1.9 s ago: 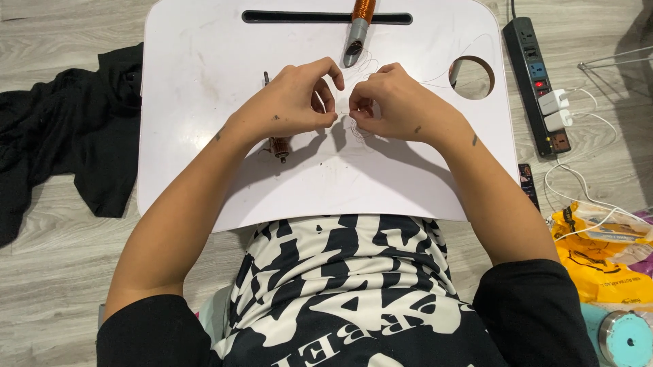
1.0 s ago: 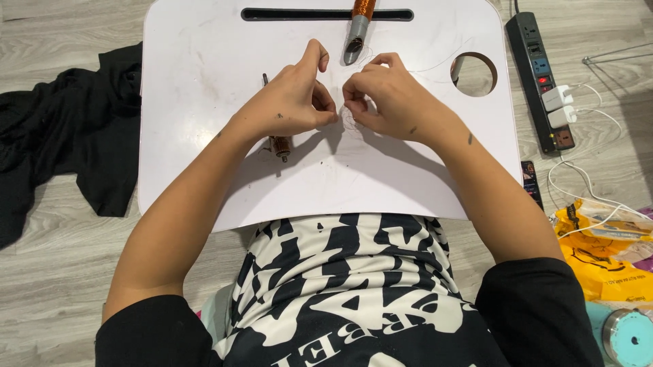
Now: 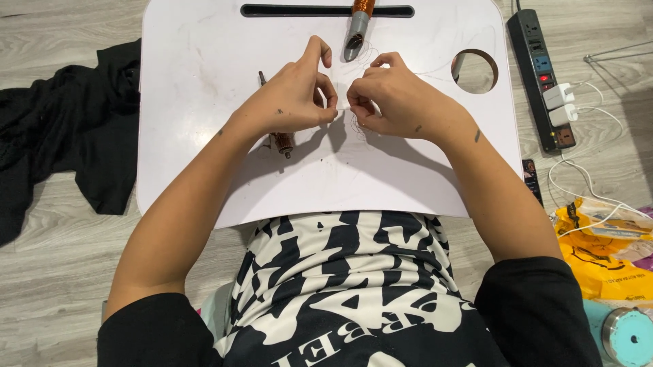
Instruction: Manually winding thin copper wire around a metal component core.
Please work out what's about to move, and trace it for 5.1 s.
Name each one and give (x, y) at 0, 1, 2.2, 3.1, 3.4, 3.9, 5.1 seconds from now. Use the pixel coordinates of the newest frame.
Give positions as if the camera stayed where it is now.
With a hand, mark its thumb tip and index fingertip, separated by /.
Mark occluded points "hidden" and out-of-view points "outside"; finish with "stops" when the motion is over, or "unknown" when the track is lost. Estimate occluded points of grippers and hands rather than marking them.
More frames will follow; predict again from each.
copper-wound metal motor rotor: (282, 139) (282, 139) (275, 124) (278, 117) (278, 120) (286, 109) (182, 29)
loose thin copper wire: (349, 115) (356, 112) (361, 106) (372, 96) (381, 107) (375, 84) (339, 66)
left hand: (323, 113)/(325, 63) (325, 83)/(333, 61) (270, 139)/(278, 113) (274, 132)/(285, 103) (272, 130)/(280, 101) (285, 106)/(285, 82) (165, 22)/outside
right hand: (362, 112)/(364, 114) (370, 108)/(371, 111) (373, 107)/(375, 105) (380, 87)/(375, 83) (382, 65)/(376, 62) (314, 145)/(292, 73) (361, 73)/(386, 105)

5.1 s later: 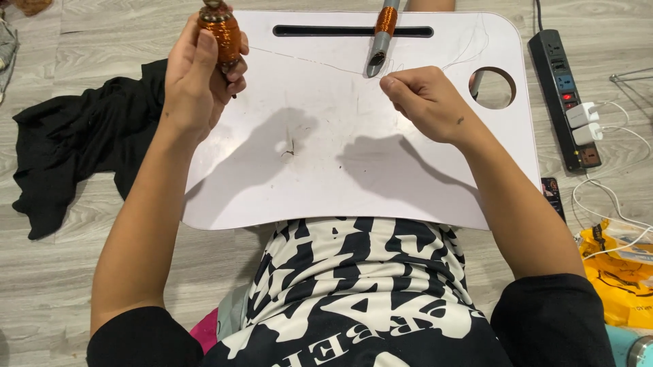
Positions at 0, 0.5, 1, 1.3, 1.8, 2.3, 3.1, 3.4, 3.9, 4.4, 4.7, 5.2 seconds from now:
copper-wound metal motor rotor: (223, 39) (187, 26) (171, 30) (162, 28) (211, 30) (337, 69) (356, 133) (347, 102) (332, 93) (346, 127) (345, 89) (347, 77)
loose thin copper wire: (365, 74) (364, 69) (364, 65) (364, 66) (358, 45) (457, 80) (462, 80) (442, 88) (444, 90) (432, 77) (431, 75) (432, 68)
left hand: (208, 33)/(230, 8) (180, 14)/(198, 11) (164, 15)/(180, 11) (151, 12)/(166, 12) (230, 34)/(228, 8) (357, 94)/(357, 51) (347, 145)/(356, 98) (353, 113)/(344, 78) (330, 109)/(307, 56) (345, 140)/(347, 93) (353, 108)/(348, 87) (349, 73)/(356, 88)
right hand: (386, 81)/(410, 113) (389, 76)/(380, 89) (395, 71)/(386, 77) (395, 71)/(383, 79) (381, 115)/(389, 47) (364, 98)/(369, 90) (379, 98)/(377, 93) (364, 112)/(361, 106) (359, 103)/(355, 102) (366, 107)/(364, 102) (366, 103)/(365, 97) (373, 95)/(375, 89)

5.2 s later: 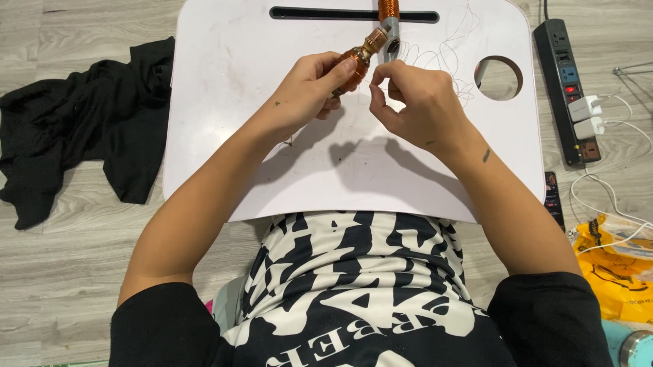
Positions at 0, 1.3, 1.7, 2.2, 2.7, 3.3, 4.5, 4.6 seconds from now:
copper-wound metal motor rotor: (351, 67) (354, 63) (343, 53) (348, 59) (347, 50) (351, 124) (347, 65) (349, 65)
loose thin copper wire: (439, 59) (436, 60) (434, 58) (433, 61) (437, 61) (411, 59) (430, 54) (434, 56)
left hand: (353, 63)/(359, 78) (363, 71)/(359, 56) (351, 62)/(351, 44) (356, 67)/(356, 51) (352, 61)/(355, 46) (353, 138)/(350, 76) (357, 65)/(358, 70) (360, 69)/(361, 70)
right hand: (377, 87)/(380, 80) (378, 99)/(382, 79) (382, 97)/(383, 78) (373, 87)/(377, 72) (374, 96)/(387, 78) (367, 110)/(369, 83) (379, 90)/(376, 67) (374, 91)/(368, 69)

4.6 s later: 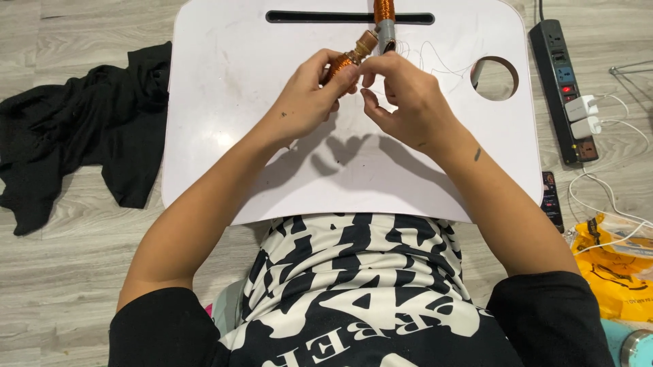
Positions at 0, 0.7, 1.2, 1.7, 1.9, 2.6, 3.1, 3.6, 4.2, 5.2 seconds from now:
copper-wound metal motor rotor: (343, 67) (333, 54) (343, 63) (339, 56) (345, 61) (339, 55) (344, 60) (338, 64) (339, 131) (324, 138)
loose thin copper wire: (426, 57) (411, 68) (440, 93) (363, 94) (397, 134) (394, 143) (395, 144) (401, 140) (403, 56) (361, 87)
left hand: (354, 71)/(355, 72) (344, 57)/(345, 62) (355, 68)/(353, 64) (351, 64)/(350, 46) (362, 76)/(356, 42) (353, 66)/(348, 35) (360, 71)/(352, 41) (356, 80)/(353, 50) (332, 141)/(342, 99) (320, 148)/(332, 110)
right hand: (369, 93)/(361, 70) (372, 99)/(368, 77) (365, 88)/(358, 68) (377, 92)/(383, 52) (369, 89)/(381, 55) (368, 94)/(385, 56) (365, 94)/(377, 61) (365, 96)/(363, 59) (363, 91)/(365, 92) (359, 107)/(358, 103)

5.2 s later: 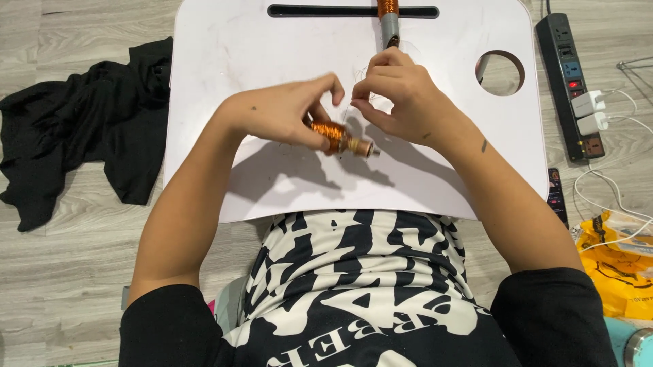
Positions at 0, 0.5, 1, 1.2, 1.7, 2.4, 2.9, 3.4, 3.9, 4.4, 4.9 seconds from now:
copper-wound metal motor rotor: (326, 136) (329, 76) (328, 61) (325, 57) (311, 46) (292, 34) (272, 24) (223, 10) (207, 1) (240, 9) (275, 31)
loose thin copper wire: (363, 84) (372, 102) (366, 68) (371, 70) (355, 48) (342, 41) (416, 47) (452, 36) (443, 43) (430, 57) (358, 68)
left hand: (323, 145)/(334, 106) (334, 87)/(329, 74) (353, 68)/(343, 73) (349, 60)/(345, 72) (303, 17)/(326, 37) (287, 10)/(308, 27) (269, 2)/(288, 24) outside outside outside (288, 18)/(297, 32)
right hand: (362, 103)/(361, 100) (355, 100)/(359, 102) (404, 69)/(383, 52) (382, 74)/(381, 29) (365, 87)/(377, 28) (396, 44)/(387, 38) (443, 2)/(440, 6) outside/(502, 21) (471, 23)/(461, 29) (459, 33)/(445, 34) (402, 59)/(391, 29)

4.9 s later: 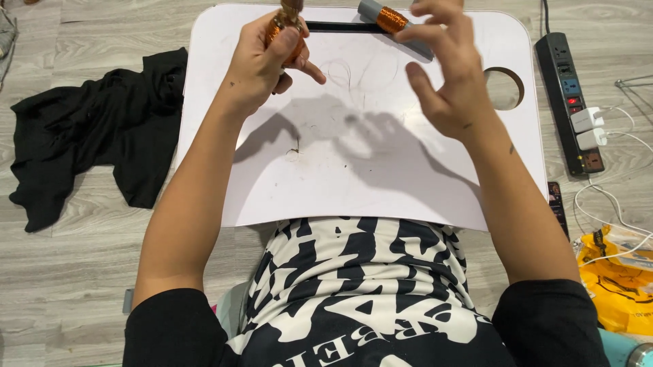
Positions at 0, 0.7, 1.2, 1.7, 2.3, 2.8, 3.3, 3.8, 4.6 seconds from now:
copper-wound metal motor rotor: (285, 38) (318, 62) (293, 46) (293, 48) (291, 45) (293, 50) (298, 54) (339, 80) (323, 66)
loose thin copper wire: (365, 75) (370, 106) (383, 96) (381, 96) (377, 96) (378, 101) (373, 89) (377, 85) (364, 63)
left hand: (298, 26)/(306, 39) (339, 70)/(339, 70) (314, 49)/(313, 52) (310, 42)/(313, 50) (314, 44)/(311, 47) (325, 59)/(314, 53) (333, 70)/(321, 60) (369, 100)/(368, 79) (355, 79)/(345, 73)
right hand: (409, 68)/(399, 39) (359, 105)/(364, 99) (415, 46)/(421, 47) (425, 41)/(427, 43) (415, 77)/(421, 19) (401, 65)/(401, 49) (399, 63)/(403, 48) (393, 66)/(394, 54) (388, 94)/(390, 69)

